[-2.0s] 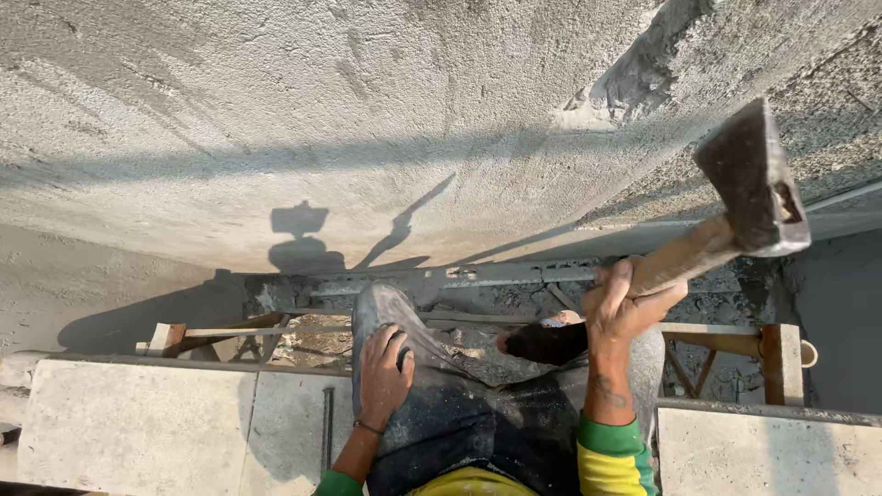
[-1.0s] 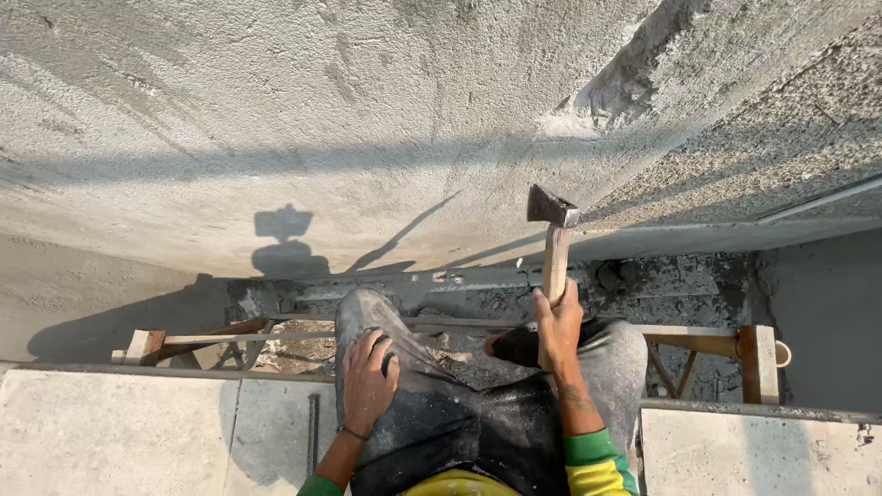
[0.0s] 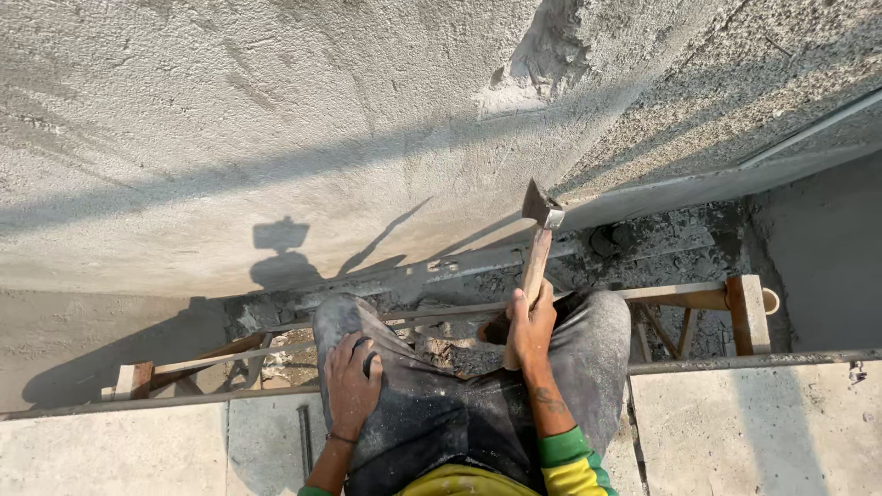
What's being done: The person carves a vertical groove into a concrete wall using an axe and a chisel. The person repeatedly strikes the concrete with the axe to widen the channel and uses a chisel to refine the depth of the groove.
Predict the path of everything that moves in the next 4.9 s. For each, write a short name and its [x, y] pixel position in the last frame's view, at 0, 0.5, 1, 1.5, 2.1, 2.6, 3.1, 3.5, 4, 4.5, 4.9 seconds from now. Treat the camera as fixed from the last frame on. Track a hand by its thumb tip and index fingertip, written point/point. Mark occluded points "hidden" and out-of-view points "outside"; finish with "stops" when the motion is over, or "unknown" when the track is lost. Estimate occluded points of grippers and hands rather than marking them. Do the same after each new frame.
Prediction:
axe with wooden handle: [535, 265] [535, 236] [530, 218] [573, 237] [489, 197] [498, 192] [521, 202] [508, 191] [537, 191] [523, 200] [512, 307]
left hand: [375, 359]/[369, 343] [458, 347]/[441, 304] [365, 376]/[355, 356] [362, 375]/[352, 354] [369, 366]/[361, 346] [374, 374]/[364, 354] [365, 356]/[356, 336] [360, 355]/[351, 334] [362, 352]/[353, 331] [367, 355]/[359, 333] [427, 329]/[427, 315]
right hand: [516, 292]/[525, 281] [520, 248]/[520, 252] [507, 223]/[509, 223] [551, 227]/[544, 232] [492, 193]/[493, 195] [475, 197]/[479, 198] [503, 197]/[504, 199] [490, 198]/[496, 197] [505, 201]/[508, 203] [495, 185]/[491, 193] [507, 303]/[499, 304]

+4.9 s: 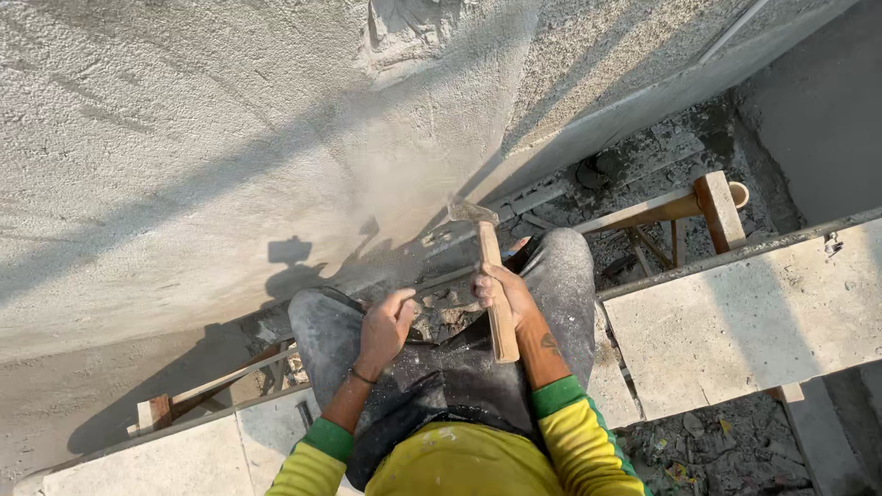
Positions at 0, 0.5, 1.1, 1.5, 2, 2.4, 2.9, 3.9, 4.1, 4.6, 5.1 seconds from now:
axe with wooden handle: [492, 269] [512, 262] [445, 163] [485, 156] [455, 151] [447, 149] [451, 153] [519, 158] [426, 128] [453, 149] [465, 170]
left hand: [411, 305]/[411, 292] [434, 327]/[424, 311] [388, 348]/[384, 330] [391, 341]/[389, 323] [387, 336]/[386, 320] [389, 335]/[389, 318] [383, 291]/[383, 280] [293, 312]/[275, 297] [289, 297]/[273, 286] [315, 294]/[286, 279] [370, 320]/[355, 297]
right hand: [486, 265]/[480, 268] [496, 261]/[499, 264] [425, 168]/[433, 170] [472, 150]/[478, 147] [465, 153]/[463, 158] [437, 143]/[442, 146] [433, 157]/[440, 156] [478, 163]/[482, 166] [432, 126]/[439, 129] [438, 161]/[440, 162] [451, 187]/[465, 177]

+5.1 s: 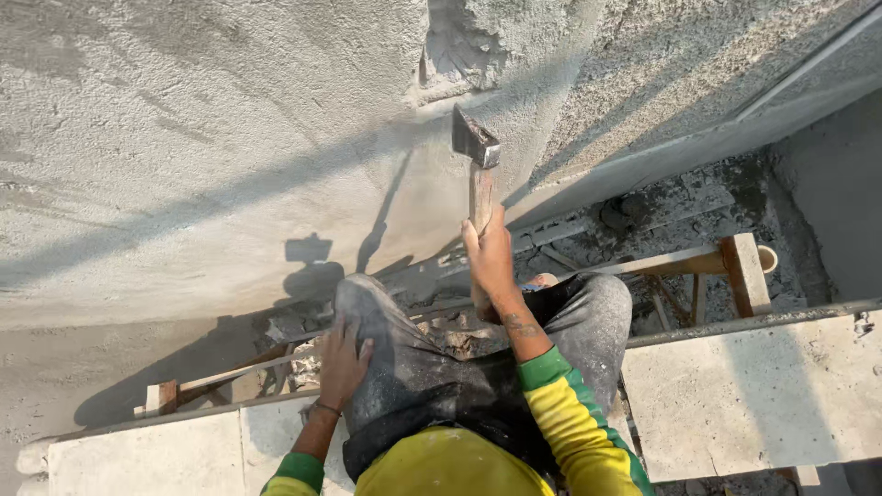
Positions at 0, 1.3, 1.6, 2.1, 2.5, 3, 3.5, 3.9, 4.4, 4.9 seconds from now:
axe with wooden handle: [481, 204] [573, 194] [482, 219] [548, 241] [557, 169] [634, 257] [665, 264] [573, 186] [571, 166] [557, 186]
left hand: [366, 334]/[354, 309] [367, 338]/[352, 316] [365, 338]/[349, 316] [386, 341]/[371, 317] [383, 338]/[370, 315] [379, 333]/[365, 311] [379, 332]/[366, 310] [379, 343]/[366, 322] [379, 336]/[366, 316] [377, 335]/[364, 313]
right hand: [465, 219]/[480, 210] [515, 225]/[543, 197] [472, 231]/[484, 220] [526, 255]/[543, 242] [531, 178]/[557, 169] [585, 216]/[601, 187] [598, 227]/[615, 210] [534, 205]/[560, 189] [542, 192]/[569, 179] [532, 198]/[557, 188]

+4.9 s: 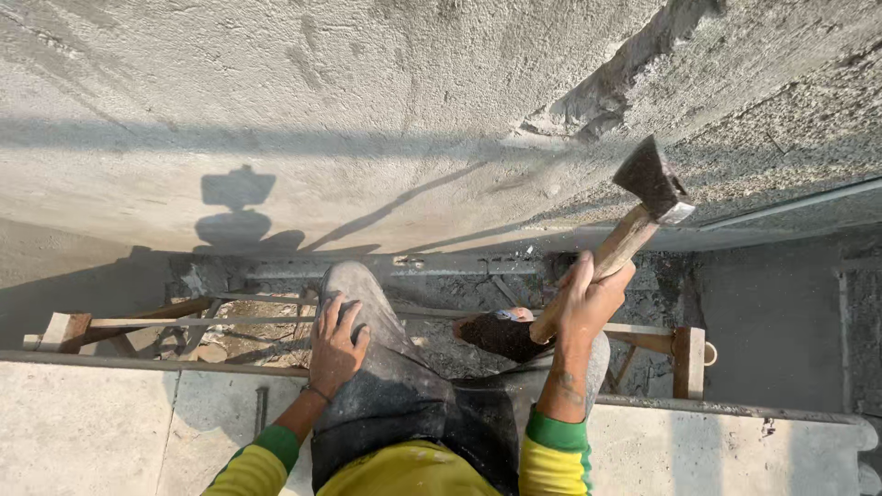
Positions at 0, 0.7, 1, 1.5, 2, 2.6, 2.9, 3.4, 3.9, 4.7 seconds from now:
axe with wooden handle: [615, 251] [494, 300] [501, 301] [501, 274] [607, 220] [682, 188] [608, 159] [673, 135] [690, 130] [595, 144]
left hand: [368, 329]/[361, 304] [372, 339]/[364, 311] [317, 346]/[305, 329] [328, 400]/[317, 372] [314, 398]/[301, 376] [383, 353]/[367, 342] [381, 346]/[372, 337] [390, 344]/[375, 330] [452, 396]/[438, 374] [416, 374]/[394, 358]
right hand: [589, 254]/[610, 252] [483, 307]/[491, 308] [489, 307]/[493, 313] [495, 285]/[499, 284] [605, 236]/[621, 206] [612, 166]/[626, 136] [620, 177]/[629, 150] [657, 155]/[678, 141] [672, 165]/[688, 140] [590, 164]/[606, 156]

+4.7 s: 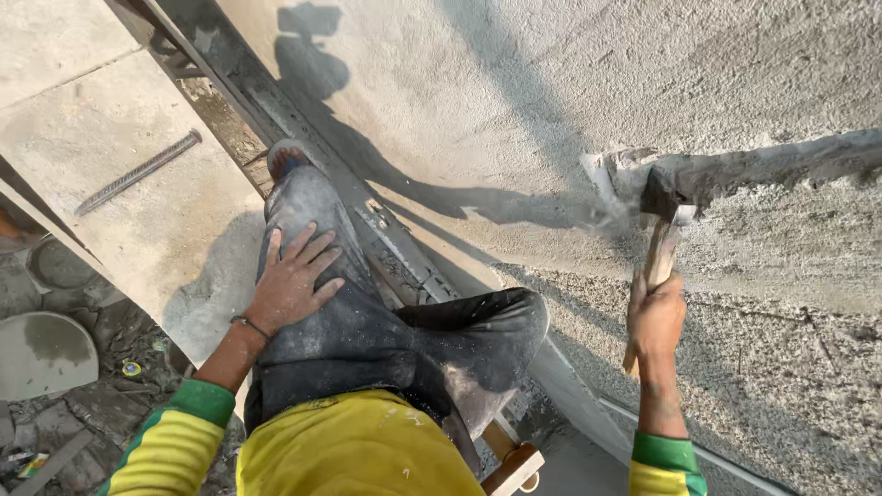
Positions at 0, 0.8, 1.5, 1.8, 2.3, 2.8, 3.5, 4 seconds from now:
axe with wooden handle: [657, 260] [753, 335] [480, 376] [487, 367] [492, 406] [490, 381] [622, 338] [565, 277]
left hand: [342, 282]/[337, 252] [338, 287]/[338, 264] [364, 265]/[360, 226] [365, 287]/[350, 252] [553, 241]/[575, 198] [365, 285]/[363, 270] [364, 278]/[364, 259] [361, 263]/[360, 243]
right hand: [638, 271]/[654, 278] [718, 322]/[730, 312] [475, 397]/[501, 384] [475, 387]/[500, 375] [483, 407]/[514, 400] [478, 398]/[508, 389] [586, 349]/[614, 346] [544, 292]/[568, 287]

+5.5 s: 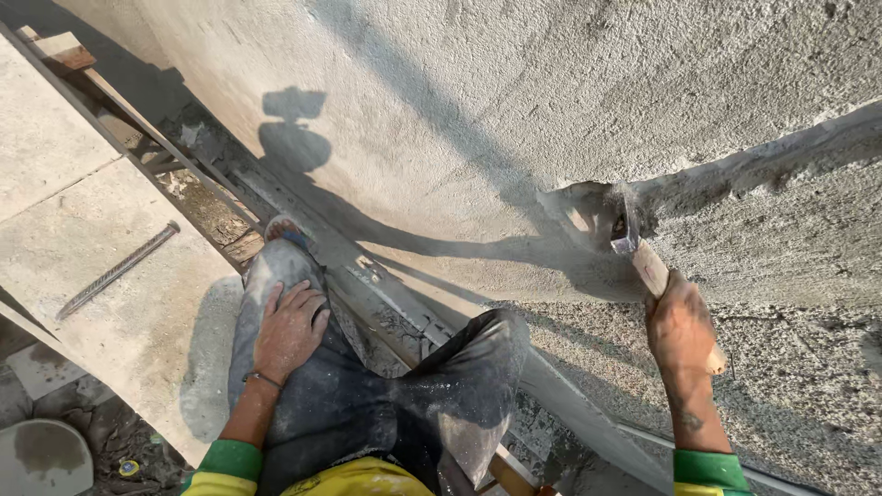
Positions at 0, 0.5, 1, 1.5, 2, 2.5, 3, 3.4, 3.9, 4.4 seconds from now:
axe with wooden handle: [653, 271] [644, 276] [651, 330] [667, 330] [575, 364] [514, 394] [579, 415] [616, 453] [665, 423] [707, 341]
steel rebar chisel: [119, 270] [119, 270] [119, 270] [119, 270] [119, 270] [148, 279] [477, 270] [621, 253] [656, 247] [668, 231]
left hand: [325, 313]/[321, 299] [332, 304]/[329, 294] [358, 305]/[354, 288] [356, 312]/[350, 293] [307, 302]/[291, 282] [183, 254]/[169, 250] [510, 290]/[515, 276] [645, 307]/[649, 296] [695, 268]/[694, 254] [710, 262]/[713, 246]
right hand: [648, 291]/[665, 282] [638, 293]/[658, 285] [634, 336]/[654, 331] [636, 310]/[649, 309] [552, 370]/[554, 367] [490, 419]/[493, 411] [551, 415]/[559, 413] [582, 404]/[573, 400] [736, 424]/[715, 406] [702, 357]/[726, 356]

